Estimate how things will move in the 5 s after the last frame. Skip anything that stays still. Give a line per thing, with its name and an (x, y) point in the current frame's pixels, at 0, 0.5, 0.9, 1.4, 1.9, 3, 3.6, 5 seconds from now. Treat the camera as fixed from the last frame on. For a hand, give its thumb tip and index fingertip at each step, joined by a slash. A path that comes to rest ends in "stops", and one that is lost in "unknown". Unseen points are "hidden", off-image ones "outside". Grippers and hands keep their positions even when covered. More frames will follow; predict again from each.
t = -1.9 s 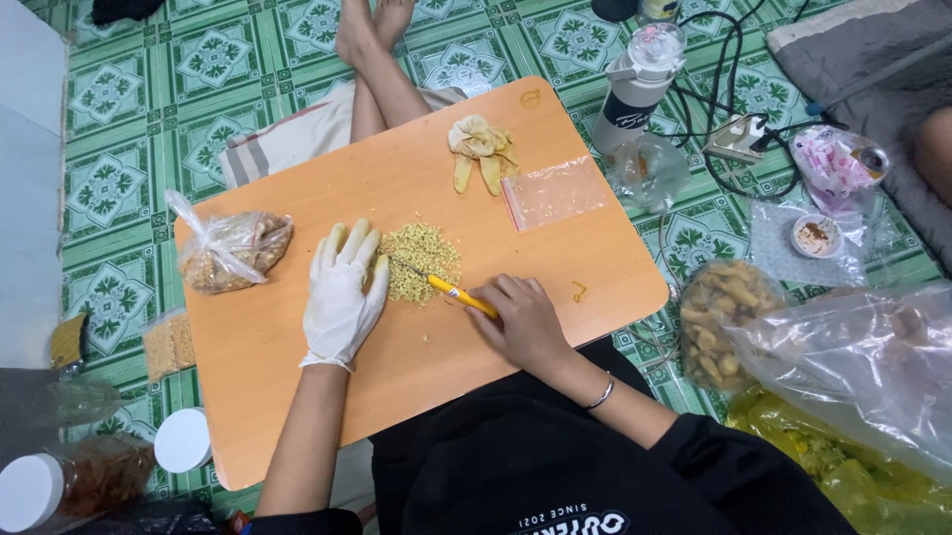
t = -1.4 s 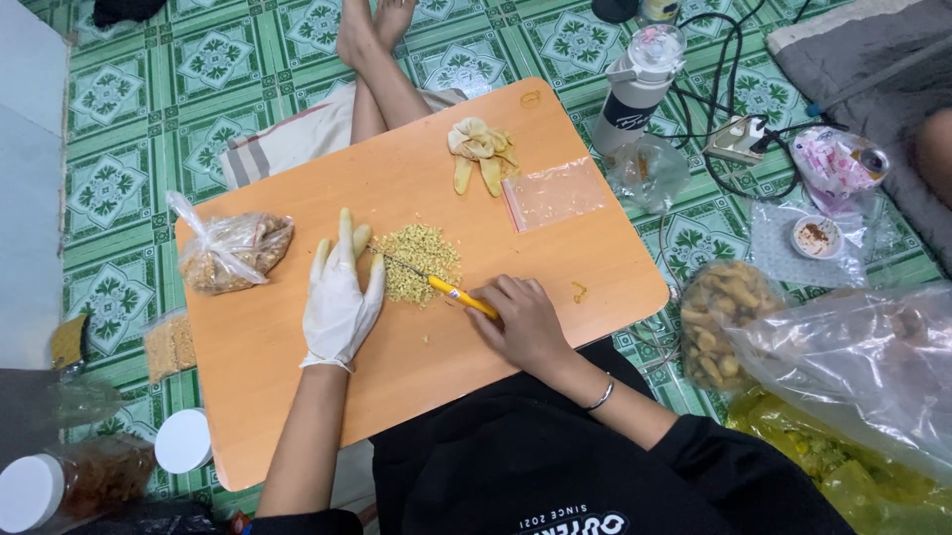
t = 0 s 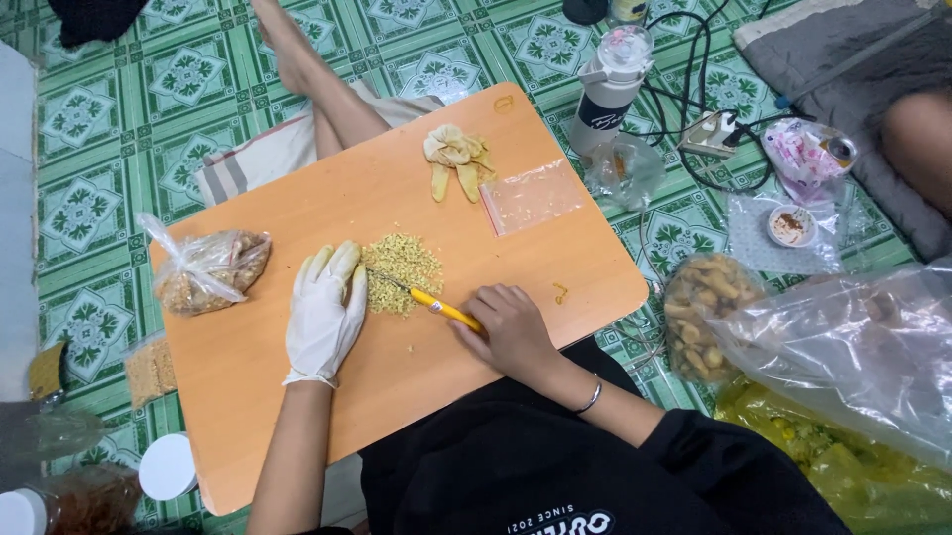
left hand: (366, 273)/(364, 249) (366, 274)/(362, 248) (366, 275)/(360, 249) (363, 272)/(357, 248) (333, 271)/(338, 250) (351, 281)/(354, 269) (347, 279)/(351, 268) (350, 273)/(355, 256)

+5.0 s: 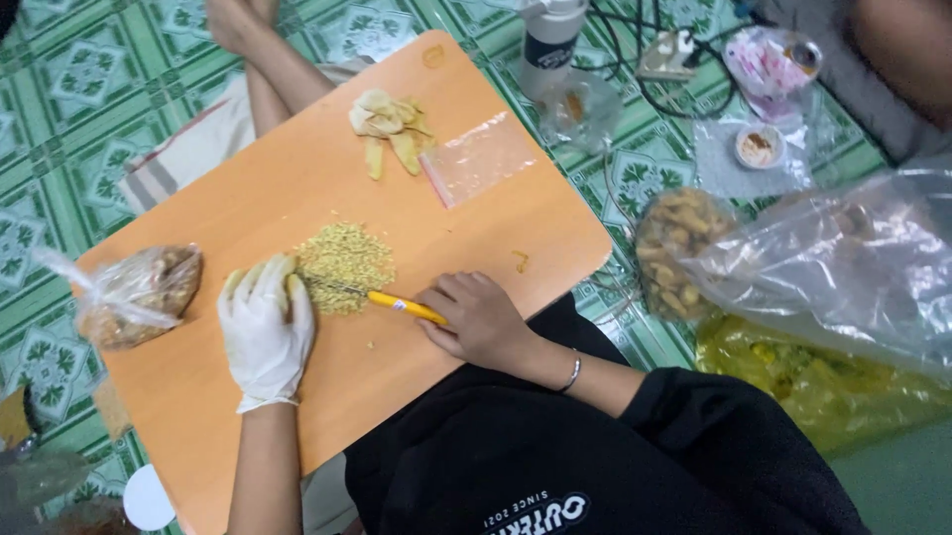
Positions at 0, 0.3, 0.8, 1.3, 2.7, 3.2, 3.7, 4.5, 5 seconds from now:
large clear plastic bag: (833, 267) (833, 267) (855, 280) (814, 354) (834, 313) stops
left hand: (295, 275)/(296, 256) (290, 275)/(292, 256) (296, 290)/(277, 273) (289, 288)/(284, 271) (285, 290)/(265, 261) (297, 290)/(280, 262) (289, 290)/(271, 262) (287, 288)/(271, 261) (281, 284)/(258, 250)
right hand: (421, 317)/(422, 303) (425, 314)/(421, 294) (714, 219)/(757, 199) (700, 287)/(711, 293) (450, 518)/(451, 512) unknown

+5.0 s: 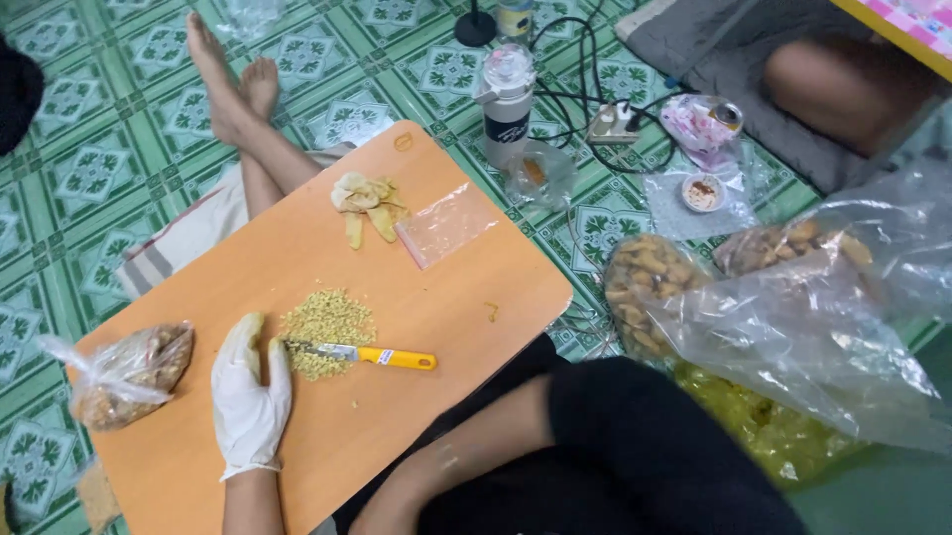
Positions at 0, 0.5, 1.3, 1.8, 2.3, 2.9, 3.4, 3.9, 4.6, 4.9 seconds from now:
smartphone: hidden hidden (760, 147) (525, 417) (514, 327) (555, 262) (567, 251) (563, 258) (559, 273) (554, 276)

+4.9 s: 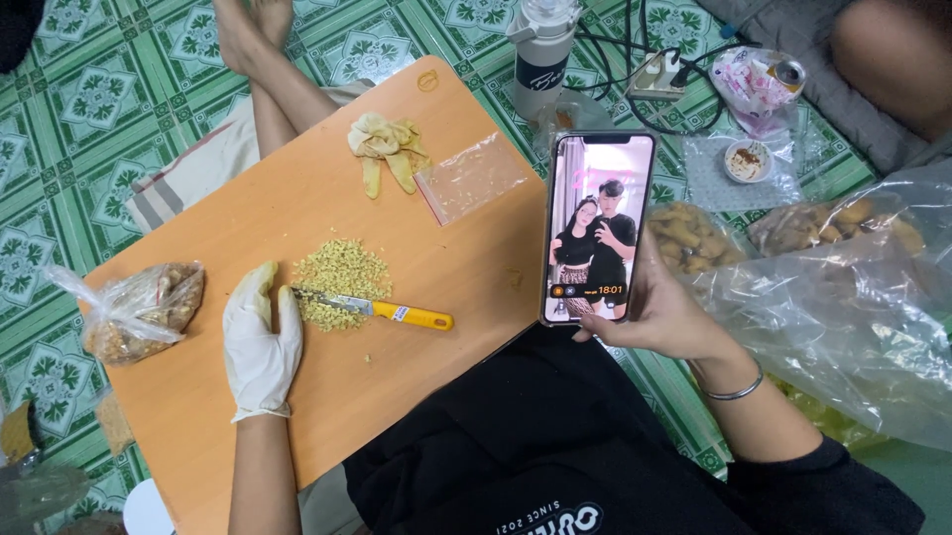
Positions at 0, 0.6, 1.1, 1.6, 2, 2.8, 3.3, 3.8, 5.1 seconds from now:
smartphone: (597, 230) (602, 233) (605, 232) (594, 243) (595, 241) (604, 238) (599, 257) (621, 204) (856, 200)
right hand: (589, 318)/(614, 200) (608, 228)/(611, 212) (602, 245)/(617, 205) (589, 253)/(605, 212) (593, 244)/(604, 214) (606, 260)/(618, 202) (608, 233)/(605, 212) (645, 248)/(603, 190) (704, 303)/(731, 208)

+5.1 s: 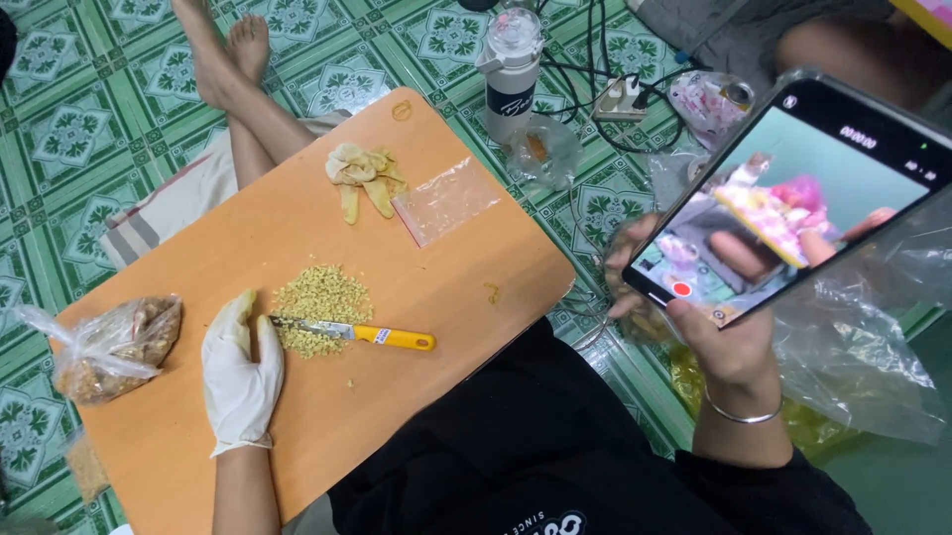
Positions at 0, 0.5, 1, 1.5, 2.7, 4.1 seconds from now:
smartphone: (788, 208) (785, 219) (793, 231) (784, 226) (724, 224) (746, 222)
left hand: (265, 327)/(248, 296) (264, 327)/(249, 297) (268, 325)/(251, 295) (268, 326)/(255, 296) (342, 358)/(286, 285) (331, 357)/(269, 294)
right hand: (665, 308)/(681, 219) (660, 308)/(676, 222) (673, 326)/(710, 243) (665, 320)/(677, 222) (664, 326)/(696, 283) (722, 280)/(750, 192)

